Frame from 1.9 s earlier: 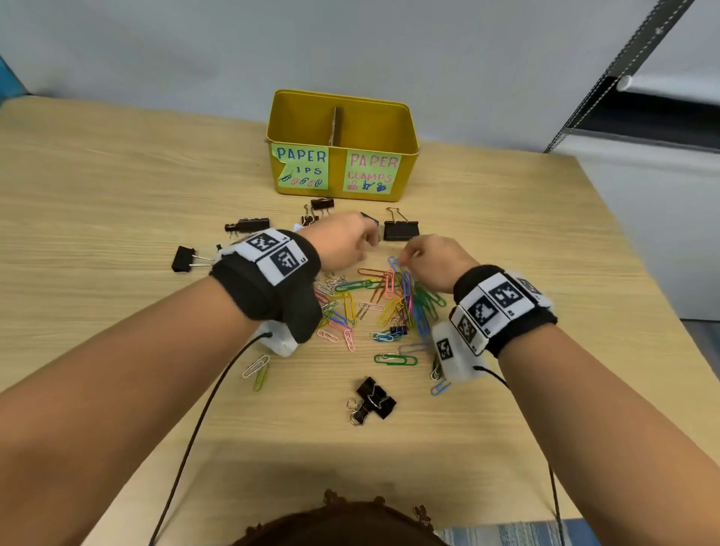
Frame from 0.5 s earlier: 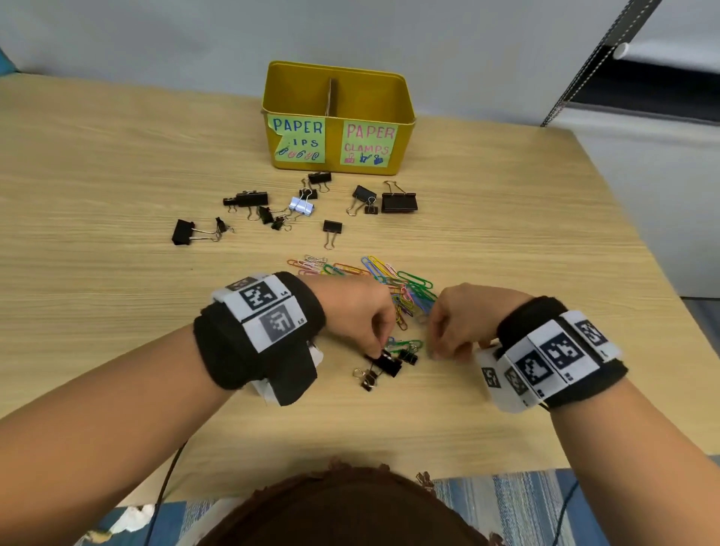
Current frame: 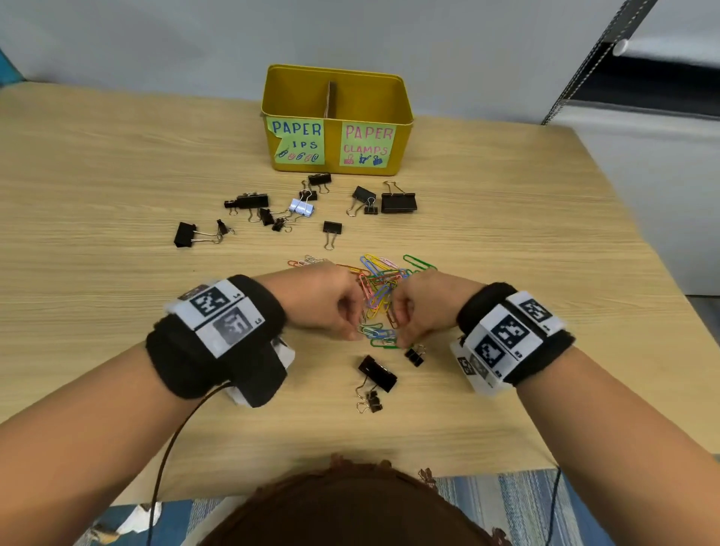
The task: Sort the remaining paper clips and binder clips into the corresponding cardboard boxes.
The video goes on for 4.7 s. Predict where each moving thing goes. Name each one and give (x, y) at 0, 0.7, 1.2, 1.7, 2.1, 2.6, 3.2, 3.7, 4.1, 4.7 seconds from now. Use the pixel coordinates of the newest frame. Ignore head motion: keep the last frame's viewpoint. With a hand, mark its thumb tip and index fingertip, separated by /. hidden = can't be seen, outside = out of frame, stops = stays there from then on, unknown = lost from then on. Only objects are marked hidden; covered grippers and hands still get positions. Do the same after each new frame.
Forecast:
bunch of colored paper clips: (378, 295) (374, 287) (350, 287) (355, 278) (346, 257) (300, 74) hidden hidden hidden hidden
small bunch of colored paper clips: hidden hidden hidden hidden hidden (346, 293) (346, 293) (346, 293) (338, 310) (337, 315)
black binder clip: (332, 227) (332, 227) (332, 227) (332, 227) (332, 227) (332, 227) (332, 227) (325, 265) (334, 289) (325, 273)
left hand: (361, 336)/(359, 327) (346, 318)/(350, 303) (305, 308)/(314, 278) (349, 297)/(343, 261) (323, 255)/(329, 244) (289, 78)/(290, 56) (313, 240)/(320, 234) (307, 277)/(317, 247) (269, 355)/(283, 312) (297, 299)/(308, 280)
right hand: (398, 345)/(400, 328) (413, 291)/(421, 275) (388, 300)/(388, 264) (359, 295)/(352, 257) (367, 251)/(363, 235) (309, 64)/(314, 48) (358, 217)/(353, 230) (381, 249)/(361, 246) (387, 312)/(379, 277) (329, 269)/(329, 267)

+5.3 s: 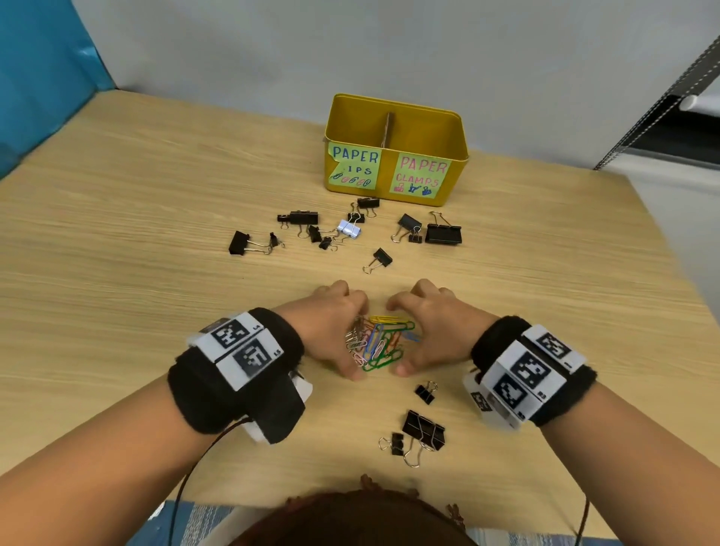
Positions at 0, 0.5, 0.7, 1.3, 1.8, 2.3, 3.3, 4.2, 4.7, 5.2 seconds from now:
small bunch of colored paper clips: (378, 342) (371, 316) (368, 306) (375, 122) hidden hidden hidden hidden hidden hidden
green paper clip: hidden hidden hidden (367, 341) (367, 341) (367, 341) (355, 333) (351, 318) (351, 320) (339, 361)
yellow paper clip: hidden hidden hidden (387, 298) (387, 298) (386, 318) (369, 309) (421, 345) (402, 336) (390, 317)
blue paper clip: hidden hidden (399, 346) (399, 346) (399, 346) (399, 346) (399, 346) (399, 346) (397, 348) (388, 329)
left hand: (361, 374)/(367, 311) (356, 307)/(364, 300) (353, 292)/(363, 290) (352, 134)/(357, 125) (349, 114)/(358, 115) (355, 333)/(361, 305) (365, 339)/(354, 322) (348, 324)/(346, 305) (345, 319)/(347, 317) (331, 356)/(336, 354)
right hand: (394, 364)/(386, 306) (374, 315)/(373, 300) (376, 303)/(381, 295) (393, 136)/(396, 133) (380, 105)/(375, 111) (396, 317)/(377, 301) (375, 309)/(374, 302) (431, 357)/(428, 343) (406, 349)/(396, 330) (393, 330)/(393, 317)

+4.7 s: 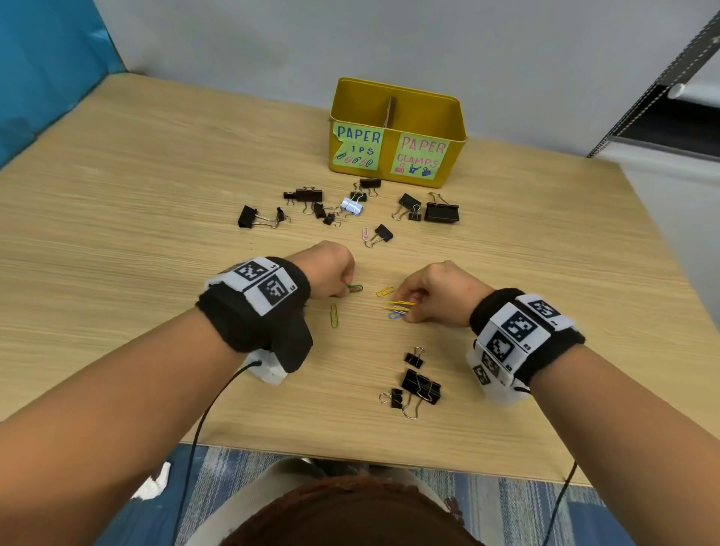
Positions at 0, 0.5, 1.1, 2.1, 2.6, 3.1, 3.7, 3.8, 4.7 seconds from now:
green paper clip: (354, 288) (343, 325) (344, 322) (327, 289) (327, 317) (328, 288) (364, 68) hidden hidden
yellow paper clip: (402, 304) (391, 287) (377, 284) (350, 225) (351, 231) (381, 208) (381, 71) hidden hidden
blue paper clip: (397, 314) (389, 297) (379, 291) (365, 254) (358, 237) (373, 211) hidden hidden hidden
lime paper clip: (334, 315) (334, 315) (334, 315) (334, 315) (326, 319) (329, 293) hidden hidden hidden
left hand: (348, 288)/(350, 285) (335, 320)/(340, 319) (334, 315)/(342, 316) (316, 287)/(325, 284) (322, 308)/(327, 303) (321, 291)/(322, 286) (360, 87)/(360, 79) (362, 84)/(362, 89) (412, 417)/(400, 361)
right hand: (405, 315)/(396, 299) (393, 298)/(393, 287) (382, 290)/(384, 283) (369, 229)/(369, 218) (373, 236)/(371, 227) (380, 213)/(386, 213) (375, 89)/(374, 88) (376, 96)/(375, 94) (436, 427)/(400, 340)

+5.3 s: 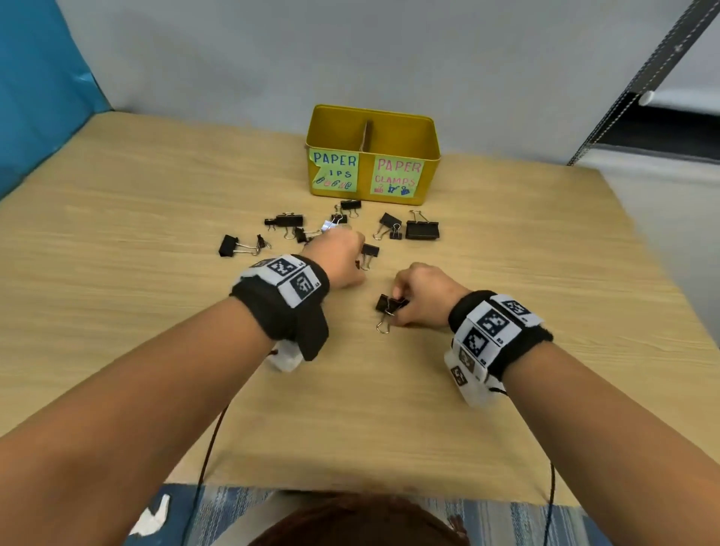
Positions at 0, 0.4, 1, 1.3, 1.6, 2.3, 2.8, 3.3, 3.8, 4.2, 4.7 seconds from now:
large black binder clip: (389, 304) (414, 215) hidden hidden hidden hidden hidden hidden hidden hidden hidden
black binder clip: (370, 250) (373, 252) (395, 138) hidden hidden hidden hidden hidden hidden hidden hidden
large black binder clip: (422, 230) (422, 230) (422, 230) (419, 230) (416, 231) (408, 233) (435, 103) hidden hidden hidden hidden
medium black binder clip: (389, 221) (389, 221) (389, 221) (389, 221) (395, 223) (386, 223) (393, 126) hidden hidden hidden hidden
light blue binder clip: (330, 226) (330, 226) (330, 226) (330, 226) (330, 226) (330, 226) (330, 226) (330, 226) (330, 226) (362, 184) (403, 129)
wide black binder clip: (288, 221) (288, 221) (288, 221) (288, 221) (288, 221) (288, 221) hidden hidden hidden hidden (357, 144)
left hand: (362, 275)/(358, 261) (368, 249)/(378, 247) (396, 132)/(401, 117) (379, 212)/(394, 197) (379, 231)/(389, 200) (380, 223)/(384, 214) (389, 132)/(389, 121) (351, 159)/(356, 139) (310, 257)/(315, 224) (308, 238)/(313, 229) (349, 132)/(357, 132)
right hand: (389, 321)/(393, 302) (412, 227)/(423, 210) (443, 147)/(423, 144) (392, 236)/(397, 204) (383, 236)/(401, 217) (403, 242)/(399, 226) (413, 109)/(421, 108) (392, 162)/(383, 151) (349, 211)/(346, 204) (348, 240)/(341, 235) (408, 136)/(405, 116)

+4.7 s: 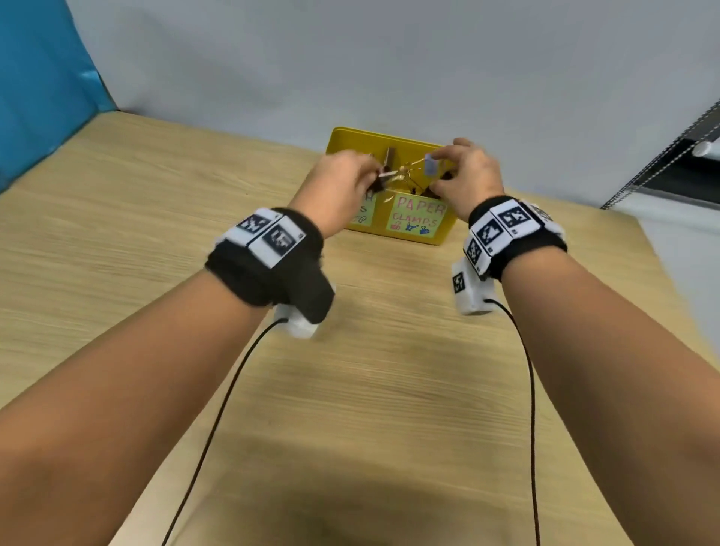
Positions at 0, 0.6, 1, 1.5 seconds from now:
tiny black binder clip: (315, 295) (315, 295) (301, 275) hidden
medium black binder clip: hidden hidden (242, 294) (274, 291)
left hand: (369, 171)/(378, 168) (305, 226)/(317, 200) (249, 311)/(257, 273) (271, 307)/(295, 292)
right hand: (435, 175)/(433, 151) (352, 271)/(345, 248) (314, 274)/(309, 270) (293, 284)/(276, 261)

